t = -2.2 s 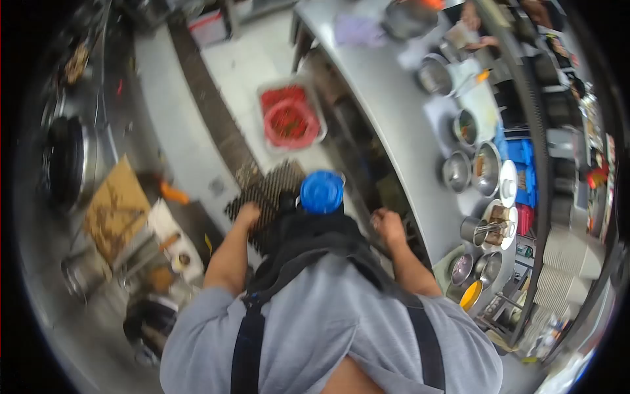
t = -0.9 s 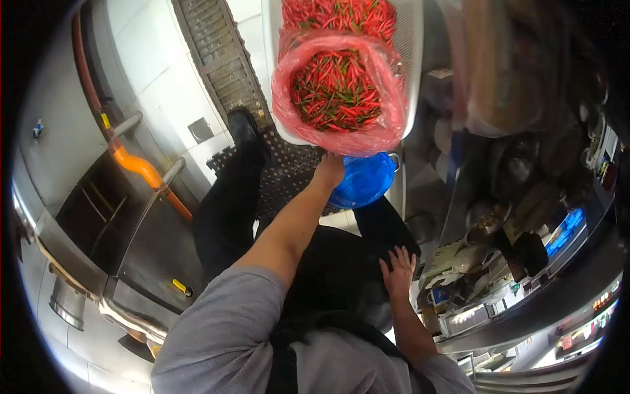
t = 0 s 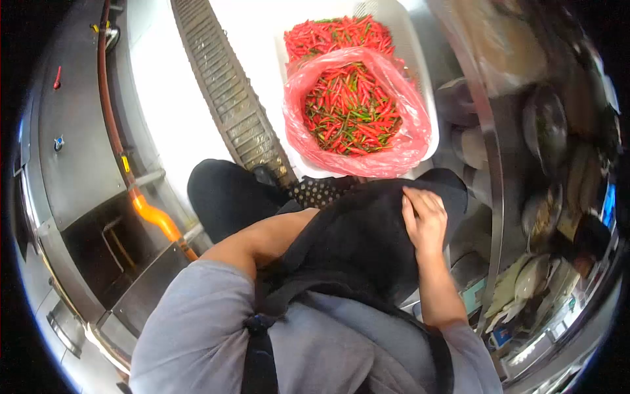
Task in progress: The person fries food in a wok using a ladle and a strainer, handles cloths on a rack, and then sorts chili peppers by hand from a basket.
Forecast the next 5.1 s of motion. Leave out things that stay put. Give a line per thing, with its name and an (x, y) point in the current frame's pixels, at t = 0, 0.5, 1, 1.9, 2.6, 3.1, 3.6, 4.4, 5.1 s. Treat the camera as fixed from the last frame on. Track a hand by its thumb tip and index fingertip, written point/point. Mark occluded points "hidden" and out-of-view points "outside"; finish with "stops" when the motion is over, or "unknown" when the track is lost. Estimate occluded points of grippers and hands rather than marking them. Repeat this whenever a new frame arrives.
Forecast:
left hand: (337, 219)/(337, 217) (324, 201)/(323, 197) (352, 121)/(351, 118) (371, 95)/(362, 93) outside outside outside/(341, 392) outside outside
right hand: (408, 198)/(409, 189) (394, 230)/(397, 221) (405, 158)/(409, 146) (445, 176)/(441, 160) outside (360, 336)/(353, 328) (370, 323)/(358, 318) (371, 332)/(362, 322) outside/(508, 385)

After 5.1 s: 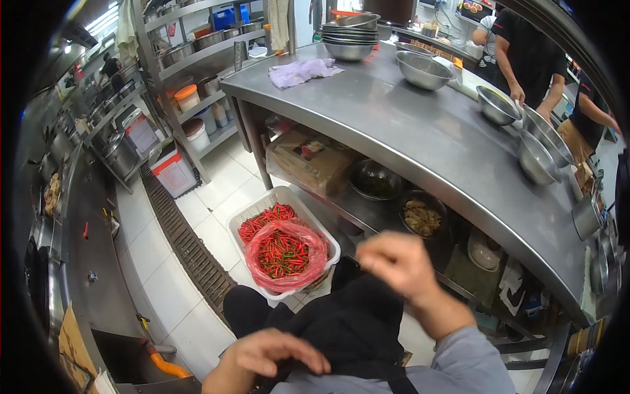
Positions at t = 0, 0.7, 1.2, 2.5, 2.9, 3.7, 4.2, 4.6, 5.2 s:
left hand: (271, 368)/(313, 361) (273, 318)/(293, 297) (286, 276)/(295, 257) (307, 227)/(310, 210) (302, 220)/(305, 211) (278, 249)/(279, 242) (243, 269)/(240, 254) outside (263, 238)/(262, 233)
right hand: (368, 260)/(365, 252) (461, 96)/(460, 97) (456, 89)/(457, 87) (452, 82)/(448, 64) (457, 81)/(456, 81) (447, 67)/(446, 68) (336, 7)/(345, 14) (274, 235)/(270, 230) (288, 247)/(286, 243)

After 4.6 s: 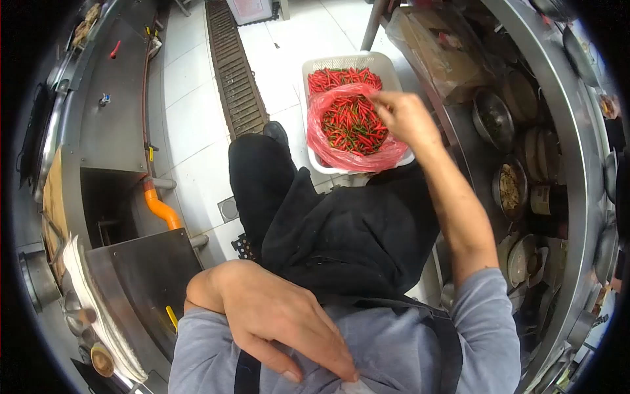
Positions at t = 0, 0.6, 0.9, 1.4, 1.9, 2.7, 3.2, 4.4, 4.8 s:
left hand: (302, 373)/(351, 368) (348, 97)/(348, 91) (375, 105)/(371, 105) (373, 92)/(369, 98) (368, 114)/(362, 117) (458, 116)/(454, 115) (438, 171)/(435, 168) (252, 50)/(264, 58) (282, 54)/(283, 58)
right hand: (381, 103)/(377, 94) (371, 123)/(371, 117) (372, 111)/(374, 106) (375, 116)/(374, 114) (494, 112)/(498, 111) (456, 136)/(456, 134) (458, 177)/(452, 169) (410, 65)/(413, 76) (327, 41)/(313, 48)

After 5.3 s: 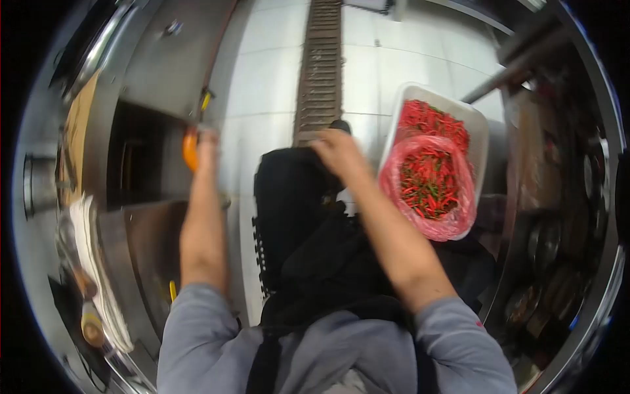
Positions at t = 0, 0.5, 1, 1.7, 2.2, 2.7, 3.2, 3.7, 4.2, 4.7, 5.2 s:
left hand: (207, 128)/(214, 131) (301, 238)/(302, 239) (264, 230)/(266, 233) (310, 213)/(306, 211) (308, 214)/(311, 218) (271, 221)/(272, 223) (277, 236)/(279, 238) (295, 208)/(301, 208) (269, 214)/(274, 218) (278, 234)/(278, 235) (306, 226)/(307, 227)
right hand: (318, 138)/(322, 131) (462, 192)/(460, 187) (459, 207)/(458, 199) (453, 220)/(453, 211) (447, 213)/(449, 206) (451, 221)/(451, 213) (427, 222)/(428, 213) (443, 222)/(443, 216) (452, 229)/(454, 220) (427, 232)/(428, 223) (435, 228)/(438, 221)

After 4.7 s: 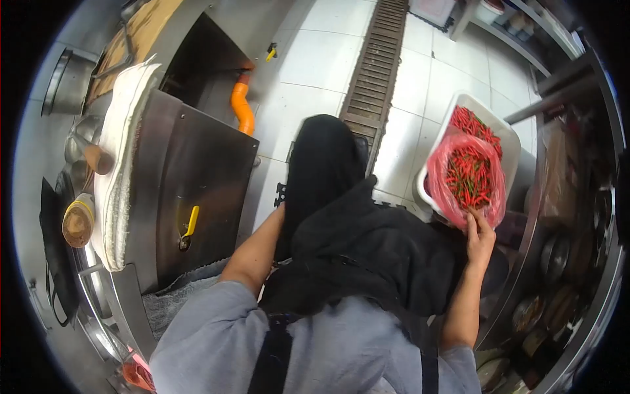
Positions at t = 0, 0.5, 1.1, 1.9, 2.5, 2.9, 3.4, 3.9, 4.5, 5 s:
small handful of red chili peppers: hidden hidden hidden hidden (503, 178) (495, 186) (495, 198) (509, 171) (496, 166) (508, 188)
left hand: (308, 200)/(307, 202) (336, 201)/(335, 203) (420, 95)/(419, 96) (490, 172)/(487, 170) (510, 175)/(507, 173) (505, 182)/(503, 184) (502, 192)/(503, 189) (519, 166)/(521, 169) (510, 162)/(512, 163) (525, 176)/(525, 183)
right hand: (470, 213)/(470, 207) (474, 214)/(476, 209) (496, 227)/(497, 224) (495, 198)/(489, 201) (501, 187)/(497, 188) (501, 200)/(499, 196) (493, 219)/(493, 213) (551, 236)/(553, 231) (553, 258)/(555, 259) (549, 216)/(549, 215)

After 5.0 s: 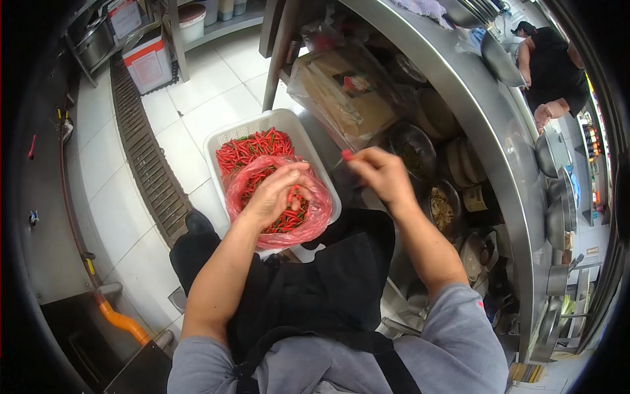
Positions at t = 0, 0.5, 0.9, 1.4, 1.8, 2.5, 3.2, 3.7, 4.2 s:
steel bowl of green chili stems: (412, 152) (412, 151) (398, 157) stops
small handful of red chili peppers: hidden hidden hidden hidden hidden (297, 219) (300, 220) (303, 219) (302, 201)
left hand: (296, 169)/(306, 168) (250, 134)/(248, 127) (259, 180)/(255, 173) (268, 214)/(262, 211) (261, 214)/(256, 208) (293, 210)/(293, 207) (300, 207)/(300, 212) (304, 205)/(298, 214) (305, 193)/(298, 193)
right hand: (356, 164)/(357, 159) (400, 173)/(402, 162) (395, 183)/(394, 172) (325, 213)/(323, 205) (326, 215)/(325, 207) (309, 221)/(309, 215) (309, 226)/(305, 221) (312, 221)/(310, 217) (321, 213)/(317, 208)

